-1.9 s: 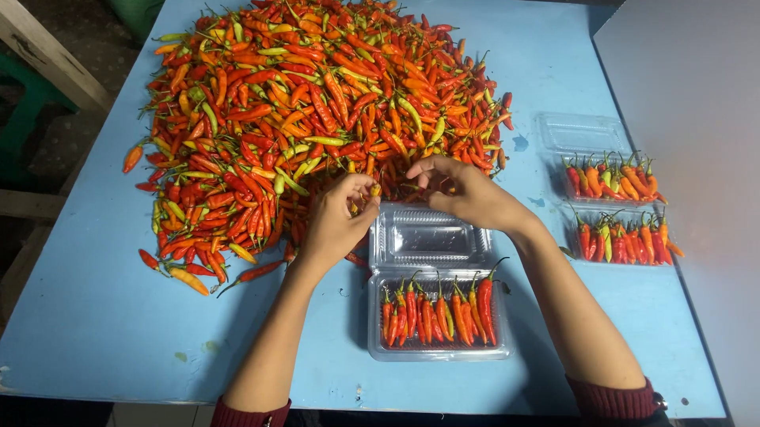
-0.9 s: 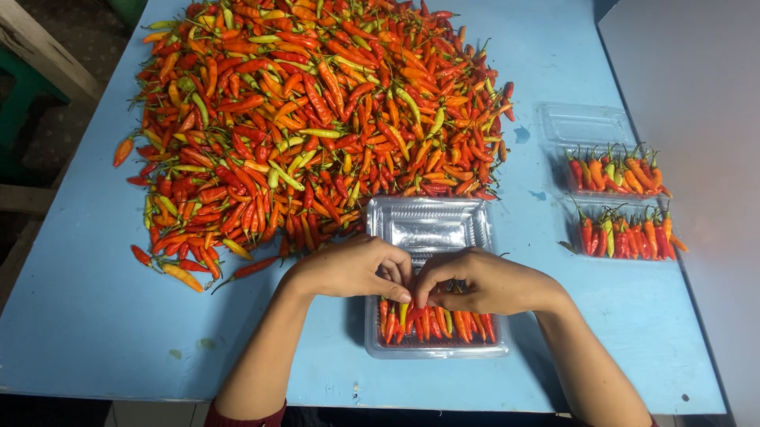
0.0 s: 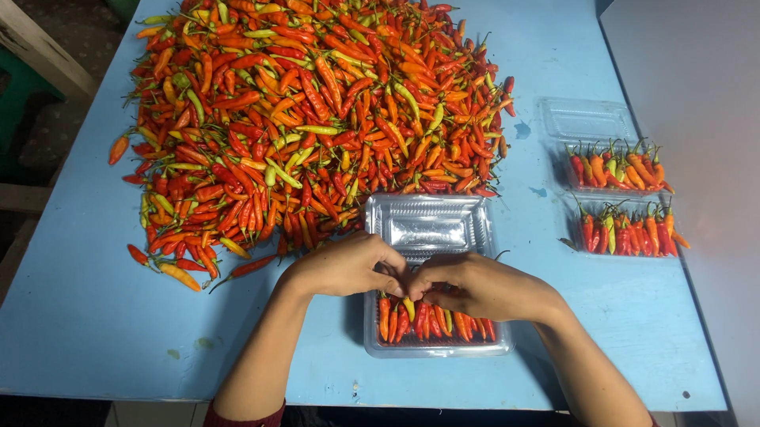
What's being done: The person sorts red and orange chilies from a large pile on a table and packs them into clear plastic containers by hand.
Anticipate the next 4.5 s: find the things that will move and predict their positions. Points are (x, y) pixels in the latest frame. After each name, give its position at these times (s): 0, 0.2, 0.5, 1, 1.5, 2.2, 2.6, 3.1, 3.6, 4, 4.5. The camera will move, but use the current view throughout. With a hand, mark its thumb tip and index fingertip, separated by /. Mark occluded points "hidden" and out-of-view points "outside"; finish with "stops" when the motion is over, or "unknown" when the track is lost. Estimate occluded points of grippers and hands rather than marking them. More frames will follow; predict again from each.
left hand: (407, 294)/(414, 291) (404, 290)/(413, 285) (401, 296)/(410, 291) (407, 301)/(418, 293) (402, 296)/(404, 293) (401, 302)/(403, 298) (401, 294)/(400, 291) (357, 175)/(357, 197) (332, 173)/(326, 166) (346, 188)/(335, 180) (350, 176)/(346, 175)
right hand: (423, 301)/(412, 301) (425, 301)/(416, 299) (421, 310)/(420, 306) (426, 307)/(427, 307) (424, 310)/(420, 310) (420, 311)/(414, 310) (423, 316)/(418, 312) (433, 256)/(423, 251) (398, 188)/(385, 175) (363, 176)/(363, 161) (380, 172)/(379, 162)

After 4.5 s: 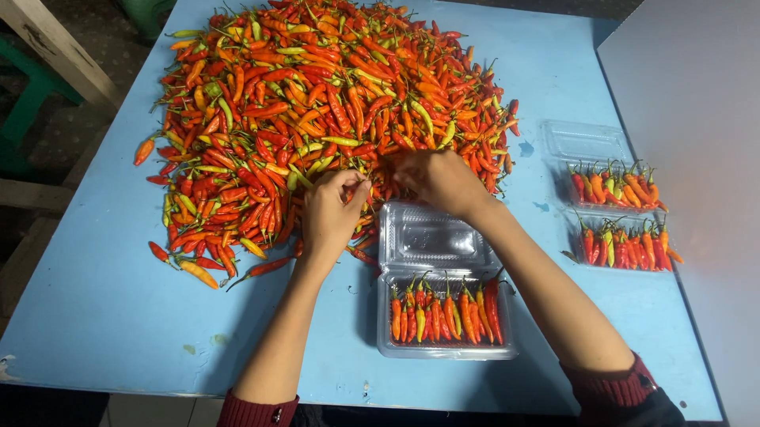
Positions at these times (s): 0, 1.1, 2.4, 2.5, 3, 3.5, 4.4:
glossy red chili: (350, 192) (438, 318) stops
slender orange-red chili: hidden (458, 282) (449, 317) stops
left hand: (368, 184)/(363, 183) (446, 304)/(447, 297) (437, 310)/(438, 306) (432, 312)/(435, 307) (432, 306)/(435, 303) (431, 305)/(434, 300) (432, 294)/(434, 294)
right hand: (395, 182)/(394, 172) (463, 292)/(451, 279) (448, 310)/(443, 305) (446, 311)/(443, 305) (450, 315)/(450, 306) (449, 318)/(449, 310) (445, 300)/(450, 293)

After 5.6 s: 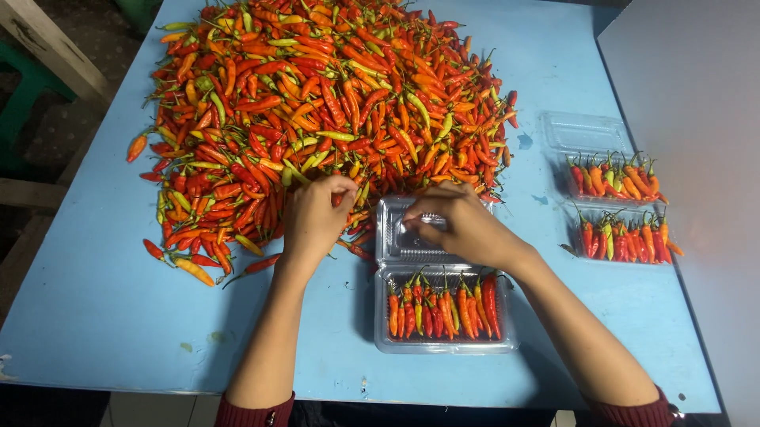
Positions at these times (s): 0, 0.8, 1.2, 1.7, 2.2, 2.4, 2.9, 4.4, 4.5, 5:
thin orange chili: hidden hidden hidden (334, 178) (433, 260) (446, 300) (449, 307) (450, 313) stops
plump orange chili: hidden hidden hidden hidden (467, 221) (468, 261) (458, 306) (458, 309) stops
left hand: (354, 194)/(356, 191) (338, 208)/(347, 198) (331, 168)/(331, 164) (330, 161)/(335, 156) (436, 246)/(434, 237) (455, 285)/(455, 277) (456, 294)/(454, 286) (450, 294)/(450, 295) (450, 294)/(449, 296) (450, 300)/(447, 299)
right hand: (410, 227)/(405, 222) (362, 227)/(366, 225) (353, 224)/(357, 225) (385, 197)/(383, 194) (465, 241)/(454, 202) (467, 275)/(465, 255) (459, 304)/(466, 290) (456, 292)/(453, 288) (456, 289)/(454, 287) (456, 290)/(460, 291)

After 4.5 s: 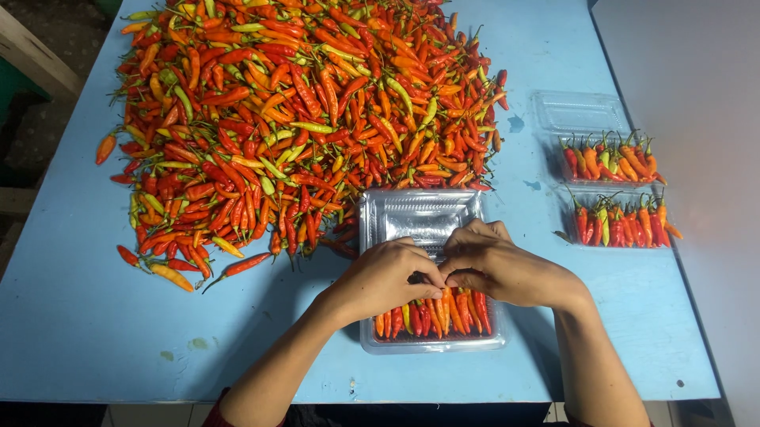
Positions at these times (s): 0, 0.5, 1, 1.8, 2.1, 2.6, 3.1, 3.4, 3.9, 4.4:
long curved red chili: hidden hidden hidden hidden hidden hidden (305, 179) (329, 183) (389, 230) (465, 309)
short red chili: hidden hidden hidden hidden hidden hidden hidden hidden (433, 216) (469, 284)
left hand: (438, 291)/(437, 293) (438, 297)/(435, 296) (438, 296)/(436, 295) (437, 267)/(437, 272) (388, 206)/(392, 204) (292, 182)/(294, 170) (310, 185)/(306, 175) (322, 174)/(319, 165) (381, 212)/(382, 200) (458, 294)/(456, 281)
right hand: (444, 285)/(443, 283) (444, 287)/(449, 287) (441, 293)/(450, 284) (441, 299)/(460, 285) (441, 251)/(440, 243) (383, 183)/(377, 171) (356, 139)/(350, 121) (362, 144)/(368, 138) (435, 198)/(431, 195) (469, 268)/(467, 265)

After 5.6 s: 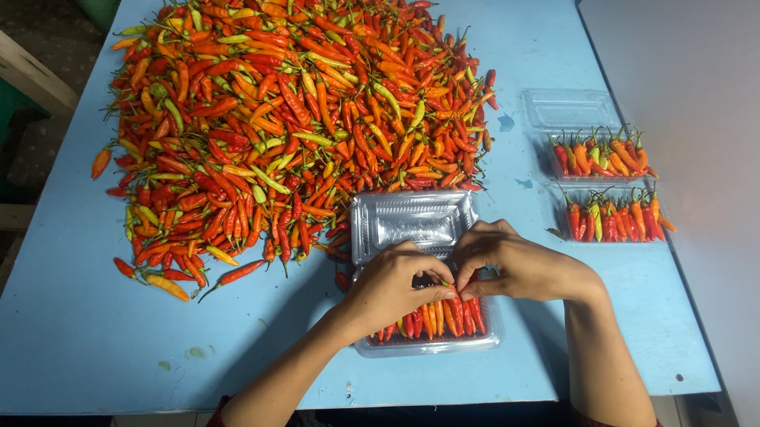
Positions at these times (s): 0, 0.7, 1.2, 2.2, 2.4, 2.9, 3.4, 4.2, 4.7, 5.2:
tapered orange-red chili: hidden hidden hidden (359, 157) (368, 201) (379, 309) (366, 316) (355, 323) (377, 324) (370, 327)
bright red chili: hidden hidden hidden hidden hidden (407, 288) (380, 320) (379, 318) (390, 314) (380, 321)
left hand: (450, 292)/(449, 283) (434, 260)/(438, 260) (370, 184)/(376, 176) (367, 159)/(360, 147) (375, 199)/(366, 180) (380, 294)/(382, 278) (373, 296)/(369, 289) (355, 314)/(367, 296) (371, 315)/(373, 308) (373, 314)/(377, 300)
right hand: (458, 304)/(462, 296) (454, 299)/(463, 291) (393, 194)/(390, 187) (385, 178)/(390, 159) (401, 181)/(399, 159) (406, 287)/(387, 262) (384, 305)/(375, 300) (379, 301)/(381, 296) (396, 300)/(406, 290) (387, 306)/(395, 294)

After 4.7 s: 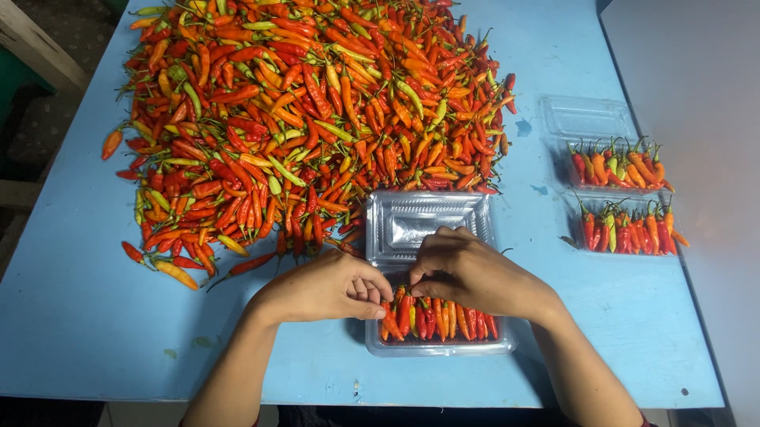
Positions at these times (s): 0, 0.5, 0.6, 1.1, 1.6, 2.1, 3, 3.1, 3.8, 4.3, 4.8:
narrow red-orange chili: hidden hidden hidden hidden hidden hidden (328, 200) (339, 221) (403, 318) stops
plump red chili: hidden hidden hidden hidden hidden hidden (347, 236) (357, 240) (423, 308) (414, 317) (414, 320)
left hand: (383, 313)/(385, 307) (386, 312)/(390, 299) (382, 315)/(386, 297) (384, 328)/(388, 295) (363, 235)/(364, 227) (312, 207)/(317, 204) (326, 206)/(325, 192) (334, 206)/(338, 190) (416, 303)/(415, 295) (407, 303)/(409, 279) (394, 320)/(408, 297)
right hand: (411, 300)/(421, 290) (400, 305)/(409, 293) (401, 305)/(408, 295) (401, 308)/(407, 298) (403, 291)/(414, 285) (371, 247)/(370, 239) (354, 228)/(347, 224) (369, 230)/(359, 226) (434, 292)/(421, 295) (415, 296)/(414, 297) (416, 304)/(428, 297)

